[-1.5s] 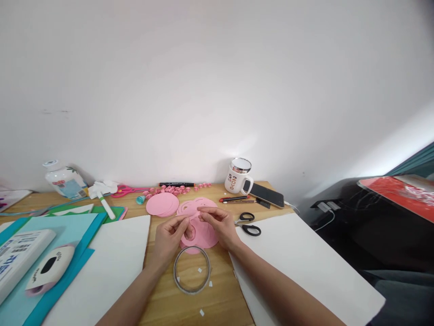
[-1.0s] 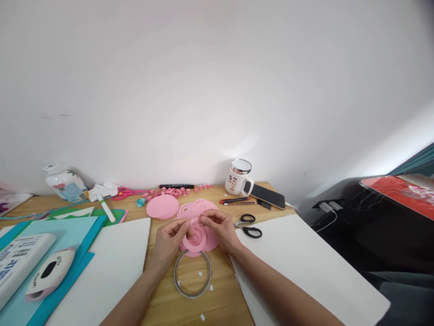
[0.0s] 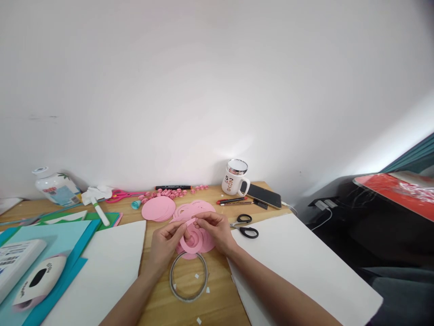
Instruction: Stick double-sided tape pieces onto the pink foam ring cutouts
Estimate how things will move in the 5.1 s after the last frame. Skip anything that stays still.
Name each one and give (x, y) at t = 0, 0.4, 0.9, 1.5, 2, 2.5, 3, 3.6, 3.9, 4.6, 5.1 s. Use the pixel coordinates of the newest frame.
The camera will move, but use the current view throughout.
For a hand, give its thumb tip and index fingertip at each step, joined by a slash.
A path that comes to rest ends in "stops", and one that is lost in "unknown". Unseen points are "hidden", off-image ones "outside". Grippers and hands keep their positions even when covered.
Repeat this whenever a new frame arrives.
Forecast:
left hand: (188, 225)/(191, 234) (189, 225)/(190, 233) (189, 226)/(191, 234) (191, 227)/(193, 234) (191, 227)/(195, 231) (191, 227)/(194, 229) (191, 227)/(195, 230) (191, 226)/(194, 226) (192, 229)/(195, 226) (192, 228)/(196, 226) (193, 228)/(197, 230)

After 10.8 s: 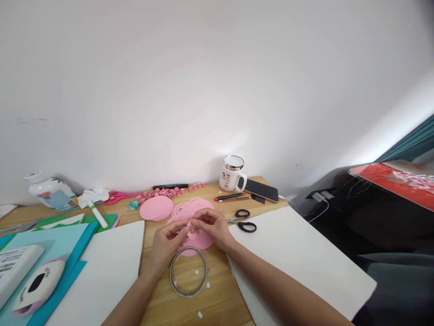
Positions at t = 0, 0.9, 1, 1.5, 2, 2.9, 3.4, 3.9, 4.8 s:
left hand: (192, 227)/(193, 222) (190, 225)/(191, 221) (189, 225)/(191, 221) (187, 225)/(189, 223) (192, 228)/(193, 224) (192, 227)/(194, 223) (191, 226)/(194, 230) (192, 228)/(191, 241) (185, 224)/(186, 220)
right hand: (194, 223)/(194, 220) (195, 223)/(192, 220) (194, 223)/(192, 220) (194, 224)/(192, 220) (193, 227)/(195, 222) (192, 226)/(191, 223) (191, 226)/(192, 224) (187, 235)/(194, 233) (189, 230)/(191, 218)

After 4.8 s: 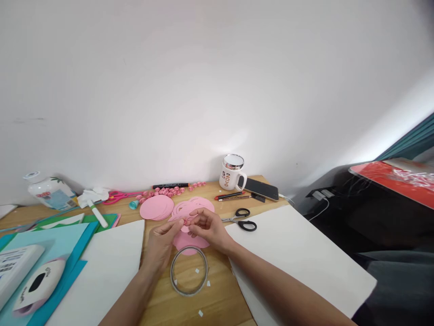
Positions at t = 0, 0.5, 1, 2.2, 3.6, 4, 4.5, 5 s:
left hand: (185, 223)/(186, 219) (190, 226)/(192, 223) (192, 227)/(189, 215) (192, 230)/(192, 228) (191, 231)/(192, 225) stops
right hand: (190, 229)/(191, 217) (193, 222)/(197, 214) (193, 224)/(197, 217) (193, 226)/(189, 227) stops

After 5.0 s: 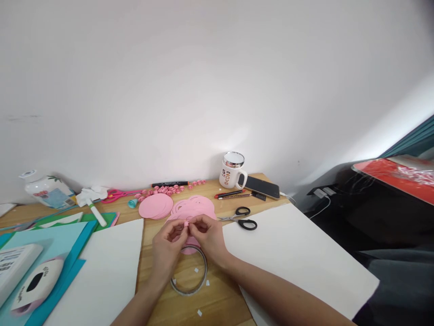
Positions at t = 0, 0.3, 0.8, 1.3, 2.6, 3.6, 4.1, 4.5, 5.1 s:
pink spiral cutout: (186, 224) (186, 223) (185, 225) (185, 224) (185, 222) (176, 218) (178, 218) (180, 218) (185, 222)
double-sided tape roll: (189, 270) (189, 270) (189, 270) (189, 270) (189, 270) (180, 262) (177, 264) (176, 266) (177, 273)
black-handled scissors: (240, 217) (240, 217) (240, 217) (240, 217) (240, 217) (240, 217) (239, 219) (227, 224) (204, 271)
left hand: (189, 227)/(189, 223) (190, 227)/(189, 224) (189, 227)/(187, 222) (188, 228)/(187, 223) (185, 224)/(186, 217) (179, 221)/(178, 212) (179, 222)/(179, 211) (181, 222)/(182, 213) (186, 225)/(187, 215)
right hand: (189, 226)/(188, 225) (189, 226)/(189, 225) (188, 227)/(188, 227) (188, 228)/(188, 228) (192, 229)/(189, 225) (213, 240)/(199, 230) (248, 219)/(233, 216) (234, 233)/(218, 211) (221, 273)/(189, 260)

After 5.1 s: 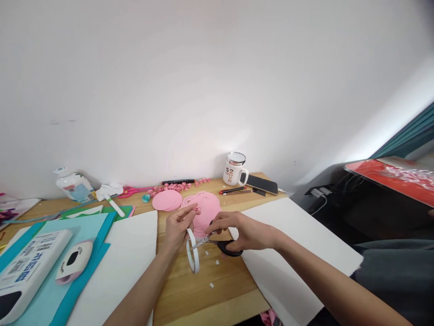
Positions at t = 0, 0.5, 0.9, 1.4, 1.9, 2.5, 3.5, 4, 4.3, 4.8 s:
pink spiral cutout: (197, 209) (199, 212) (201, 214) (205, 218) stops
double-sided tape roll: (192, 251) (193, 253) (193, 255) (193, 260) (193, 258) (188, 252) stops
black-handled scissors: (217, 242) (217, 243) (219, 246) (218, 253) (221, 231) (251, 225) stops
small white tape piece: hidden hidden hidden hidden (205, 228) (234, 217) (233, 217) (233, 214) (206, 213) (206, 214)
left hand: (198, 211)/(198, 204) (201, 213)/(201, 207) (201, 215)/(203, 208) (207, 219)/(208, 211) (206, 219)/(208, 213) (202, 220)/(208, 214) (205, 216)/(205, 209) (205, 216)/(205, 212) (204, 217)/(205, 212) (205, 218)/(207, 215)
right hand: (230, 246)/(204, 235) (230, 247)/(205, 244) (230, 251)/(207, 246) (229, 254)/(209, 254) (230, 242)/(213, 228) (252, 220)/(242, 216) (237, 215)/(238, 219) (233, 211)/(235, 215) (208, 217)/(210, 221) (208, 219)/(209, 223)

